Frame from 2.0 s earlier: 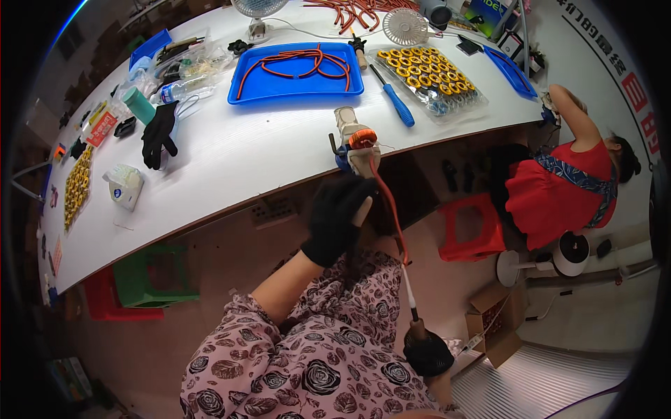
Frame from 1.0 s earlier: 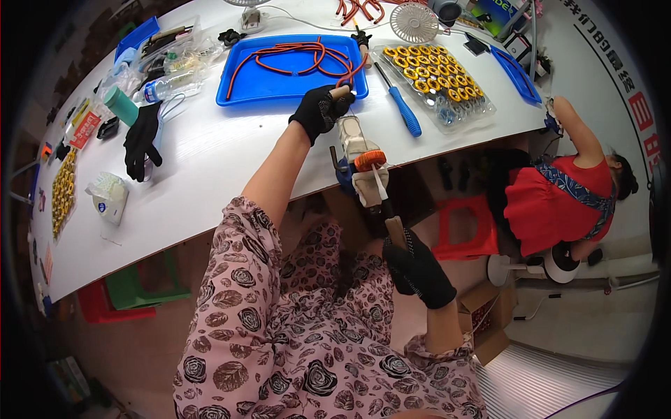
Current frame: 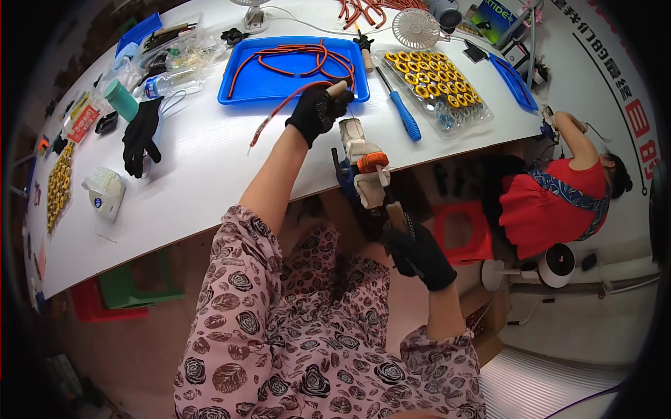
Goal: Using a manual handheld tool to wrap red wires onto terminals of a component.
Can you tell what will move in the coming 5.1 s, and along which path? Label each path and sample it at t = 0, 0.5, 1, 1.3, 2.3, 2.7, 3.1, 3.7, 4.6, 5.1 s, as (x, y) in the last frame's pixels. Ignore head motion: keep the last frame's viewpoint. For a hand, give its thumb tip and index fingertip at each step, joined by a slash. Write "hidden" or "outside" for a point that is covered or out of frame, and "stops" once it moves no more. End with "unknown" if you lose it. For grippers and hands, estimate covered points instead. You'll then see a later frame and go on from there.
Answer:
wooden-handled hook tool: (391, 199) (412, 310) (417, 249) (387, 194) (430, 248) (394, 197) (404, 226) (398, 209) (391, 199) (415, 313)
red coiled wire strand: (288, 100) (387, 223) (310, 104) (332, 123) (261, 87) (320, 73) (213, 142) (271, 66) (306, 96) (394, 231)
left hand: (340, 80)/(349, 83) (352, 181)/(357, 160) (308, 78)/(317, 61) (351, 91)/(354, 92) (317, 87)/(321, 79) (338, 85)/(341, 89) (276, 98)/(276, 80) (320, 66)/(326, 60) (350, 89)/(350, 99) (370, 208)/(389, 191)
right hand: (391, 236)/(391, 233) (409, 331)/(404, 332) (409, 285)/(409, 281) (389, 230)/(389, 228) (424, 283)/(422, 280) (394, 234)/(395, 233) (400, 261)/(399, 256) (398, 243)/(397, 240) (392, 234)/(393, 229) (413, 339)/(413, 343)

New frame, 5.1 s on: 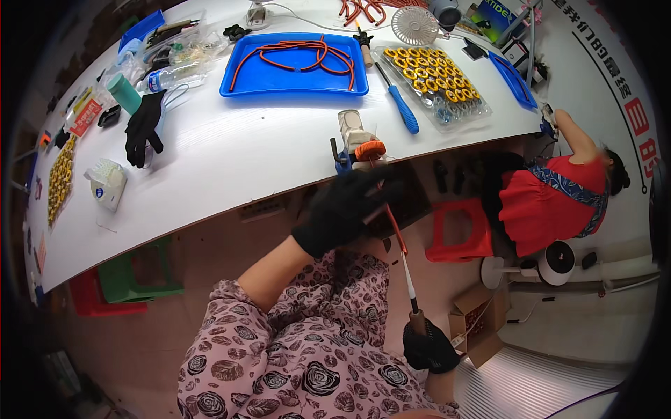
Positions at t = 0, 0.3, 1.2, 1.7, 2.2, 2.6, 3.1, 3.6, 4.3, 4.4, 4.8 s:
wooden-handled hook tool: (414, 304) (457, 265) (399, 204) (413, 240) (390, 182) (390, 200) (409, 285) (455, 251) (410, 227) (411, 228) (405, 218)
red coiled wire strand: (393, 221) (391, 226) (323, 84) (268, 94) (311, 110) (303, 112) (387, 211) (296, 226) (260, 173) (285, 179) (287, 116)
left hand: (369, 196)/(388, 179) (376, 224)/(400, 210) (351, 94)/(356, 90) (346, 76)/(349, 66) (358, 86)/(361, 79) (365, 104)/(372, 95) (379, 224)/(403, 206) (361, 183)/(367, 163) (320, 122)/(319, 106) (318, 122)/(317, 107) (344, 105)/(347, 99)
right hand: (413, 331)/(413, 335) (437, 285)/(434, 298) (395, 235)/(399, 237) (406, 274)/(407, 275) (391, 218)/(390, 213) (391, 237)/(387, 226) (412, 315)/(410, 320) (428, 280)/(428, 280) (406, 262)/(407, 258) (405, 263)/(407, 259) (400, 253)/(402, 250)

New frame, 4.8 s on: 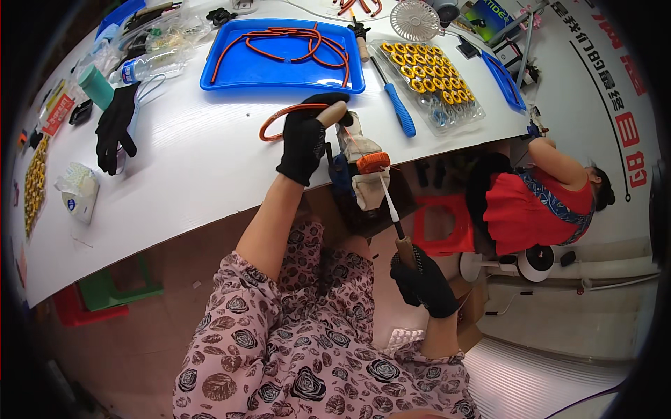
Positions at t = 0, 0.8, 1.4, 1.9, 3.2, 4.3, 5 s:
wooden-handled hook tool: (399, 229) (395, 234) (398, 230) (389, 253) (400, 299) (391, 244) (432, 336)
red coiled wire strand: (277, 115) (251, 181) (280, 118) (294, 108) (348, 136) (350, 239) (388, 332)
left hand: (341, 107)/(345, 99) (301, 143)/(300, 128) (343, 100)/(348, 90) (360, 107)/(363, 102) (381, 199)/(383, 178) (365, 249)/(348, 248) (384, 243)/(408, 231)
right hand: (395, 266)/(395, 262) (392, 272)/(391, 268) (393, 268)/(391, 262) (392, 284)/(391, 276) (389, 326)/(386, 315) (393, 277)/(404, 254) (427, 348)/(420, 356)

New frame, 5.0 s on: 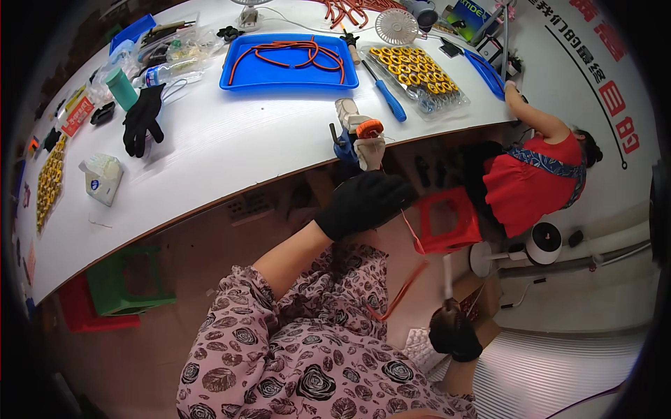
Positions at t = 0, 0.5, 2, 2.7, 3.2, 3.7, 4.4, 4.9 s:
wooden-handled hook tool: (449, 296) (431, 231) (395, 175) (412, 245) (477, 268) (428, 210) (399, 191) (446, 272)
red coiled wire strand: (404, 290) (191, 160) (330, 56) (332, 109) (403, 275) (235, 118) (289, 75) (445, 223)
left hand: (389, 203)/(408, 187) (241, 101)/(260, 81) (350, 56)/(359, 58) (346, 126)/(345, 104) (383, 204)/(409, 185) (297, 78)/(306, 73) (344, 82)/(348, 84) (381, 202)/(402, 182)
right hand: (446, 309)/(440, 320) (417, 262)/(421, 257) (394, 202)/(394, 200) (408, 264)/(408, 270) (461, 283)/(457, 288) (419, 237)/(423, 236) (400, 228)/(404, 215) (433, 293)/(437, 289)

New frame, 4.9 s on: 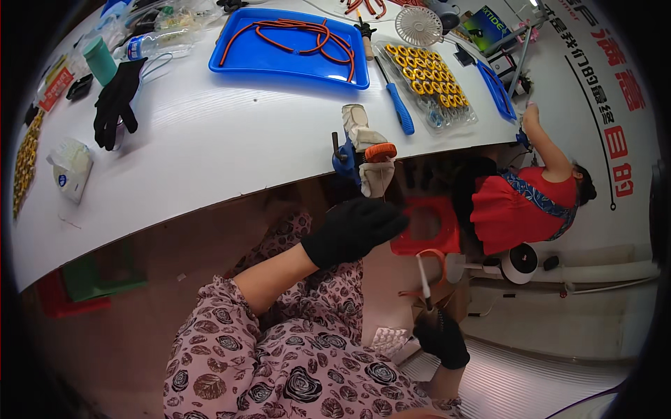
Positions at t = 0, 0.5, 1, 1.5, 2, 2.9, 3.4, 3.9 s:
wooden-handled hook tool: (429, 302) (463, 246) (399, 187) (412, 289) (489, 276) (397, 201) (415, 318) (431, 243)
red coiled wire strand: (440, 264) (264, 141) (350, 30) (387, 211) (388, 246) (327, 59) (421, 236) (280, 117)
left hand: (376, 229)/(404, 214) (315, 113)/(320, 101) (372, 82)/(372, 87) (363, 179)/(374, 161) (368, 200)/(381, 183) (372, 80)/(370, 82) (384, 225)/(407, 210) (314, 66)/(318, 62)
right hand: (413, 321)/(417, 316) (438, 268)/(441, 264) (401, 219)/(400, 215) (412, 306)/(405, 304) (465, 291)/(461, 286) (393, 233)/(395, 218) (420, 323)/(413, 330) (418, 275)/(421, 268)

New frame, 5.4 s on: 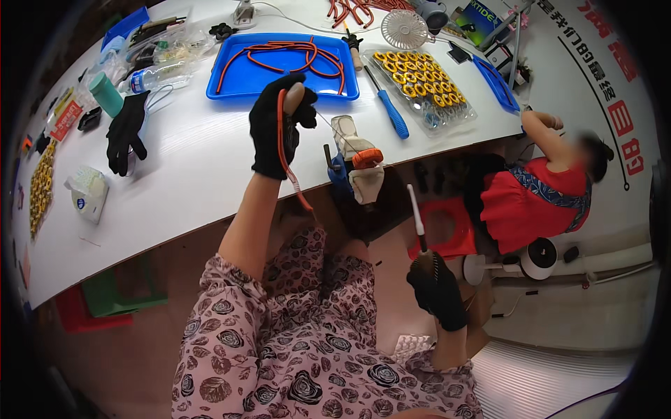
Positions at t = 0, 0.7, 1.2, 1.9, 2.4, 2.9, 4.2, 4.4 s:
wooden-handled hook tool: (423, 242) (382, 231) (445, 268) (382, 200) (390, 216) (381, 197) (387, 307) (394, 326)
red coiled wire strand: (282, 155) (299, 112) (403, 235) (278, 134) (265, 121) (297, 118) (379, 240) (369, 287)
left hand: (301, 91)/(307, 83) (354, 129)/(352, 109) (370, 193)/(389, 178) (324, 102)/(324, 93) (324, 91)/(323, 80) (353, 109)/(353, 105) (367, 249)/(369, 236) (366, 232)/(377, 218)
right hand: (411, 273)/(416, 264) (381, 272)/(381, 261) (421, 291)/(433, 280) (381, 232)/(378, 224) (388, 247)/(385, 235) (379, 230)/(375, 222) (387, 322)/(385, 327) (398, 335)/(394, 345)

